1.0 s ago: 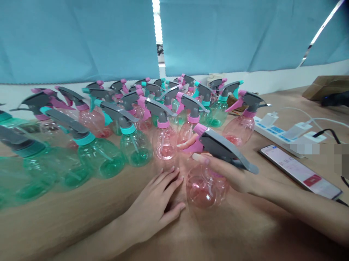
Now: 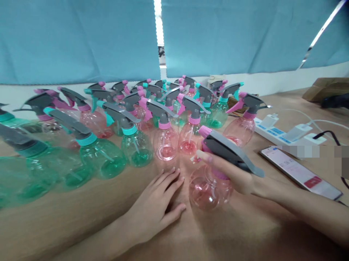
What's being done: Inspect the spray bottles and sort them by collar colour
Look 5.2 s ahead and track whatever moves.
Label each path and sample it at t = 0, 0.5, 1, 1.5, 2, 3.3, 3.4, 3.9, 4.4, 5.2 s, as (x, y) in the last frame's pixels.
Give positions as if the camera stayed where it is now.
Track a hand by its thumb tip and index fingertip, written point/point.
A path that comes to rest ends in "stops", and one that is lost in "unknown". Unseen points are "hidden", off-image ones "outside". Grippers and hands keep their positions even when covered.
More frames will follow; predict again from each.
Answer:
right hand: (196, 155)/(213, 164) (202, 159)/(206, 164) (201, 159)/(205, 163) (197, 156)/(196, 159) (194, 160)/(192, 167) (196, 162)/(196, 170) (195, 162)/(194, 171) (197, 163)/(203, 176) (198, 161)/(196, 165) (200, 159)/(212, 164)

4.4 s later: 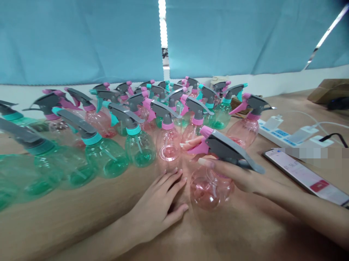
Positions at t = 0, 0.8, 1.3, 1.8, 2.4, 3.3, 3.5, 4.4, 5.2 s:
pink spray bottle with pink collar: (215, 175) (219, 175) (215, 174) (215, 172) (212, 169) (212, 167) (216, 169) (223, 177) (227, 153)
left hand: (187, 207)/(189, 179) (187, 207)/(187, 180) (186, 206)/(187, 179) (187, 207)/(186, 180) (188, 205)/(187, 181) (188, 207)/(187, 183) (188, 208)/(187, 183) (188, 206)/(187, 182) (209, 197)/(208, 177)
right hand: (202, 162)/(199, 166) (204, 159)/(216, 164) (203, 160)/(201, 165) (200, 160)/(193, 160) (201, 157)/(198, 154) (202, 158)/(200, 154) (210, 161)/(214, 163) (212, 176)/(221, 175) (244, 159)/(246, 144)

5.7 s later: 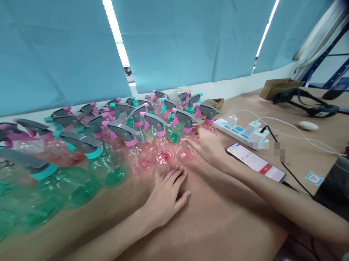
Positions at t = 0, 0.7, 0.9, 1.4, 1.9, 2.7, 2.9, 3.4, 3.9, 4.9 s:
pink spray bottle with pink collar: (187, 139) (180, 132) stops
pink spray bottle with pink collar: (208, 123) (208, 123) (208, 123) (206, 129) (213, 164) (129, 236) (105, 260) (142, 209) (134, 212) (113, 221)
left hand: (189, 193)/(187, 174) (190, 189)/(189, 171) (190, 188)/(191, 172) (194, 197)/(200, 185) (199, 200)/(190, 170) outside/(145, 207) outside/(132, 215) (133, 257)/(131, 209) (133, 249)/(131, 207) (131, 244)/(133, 209)
right hand: (185, 139)/(190, 128) (190, 139)/(194, 125) (211, 136)/(214, 130) (200, 134)/(206, 123) (206, 179)/(213, 157) outside/(98, 207) outside/(44, 249) (133, 197)/(140, 194) unknown

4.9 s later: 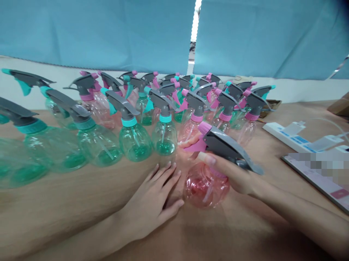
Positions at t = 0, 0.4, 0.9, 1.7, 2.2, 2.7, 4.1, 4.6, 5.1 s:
right hand: (197, 157)/(183, 150) (196, 158)/(187, 154) (196, 160)/(186, 153) (202, 155)/(207, 165) (195, 160)/(185, 139) (194, 160)/(188, 149) (198, 164)/(197, 162) (192, 166)/(186, 165) (194, 163)/(201, 173)

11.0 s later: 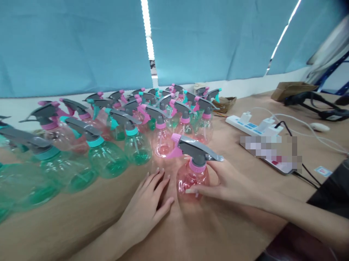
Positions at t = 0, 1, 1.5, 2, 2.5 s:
pink spray bottle with pink collar: (194, 173) (218, 122) stops
left hand: (173, 197)/(171, 177) (227, 167)/(223, 154) (229, 165)/(225, 153) (199, 186)/(202, 171) outside/(66, 240)
right hand: (191, 192)/(185, 162) (222, 122)/(222, 115) (231, 130)/(234, 116) (190, 181)/(185, 167) outside/(44, 236)

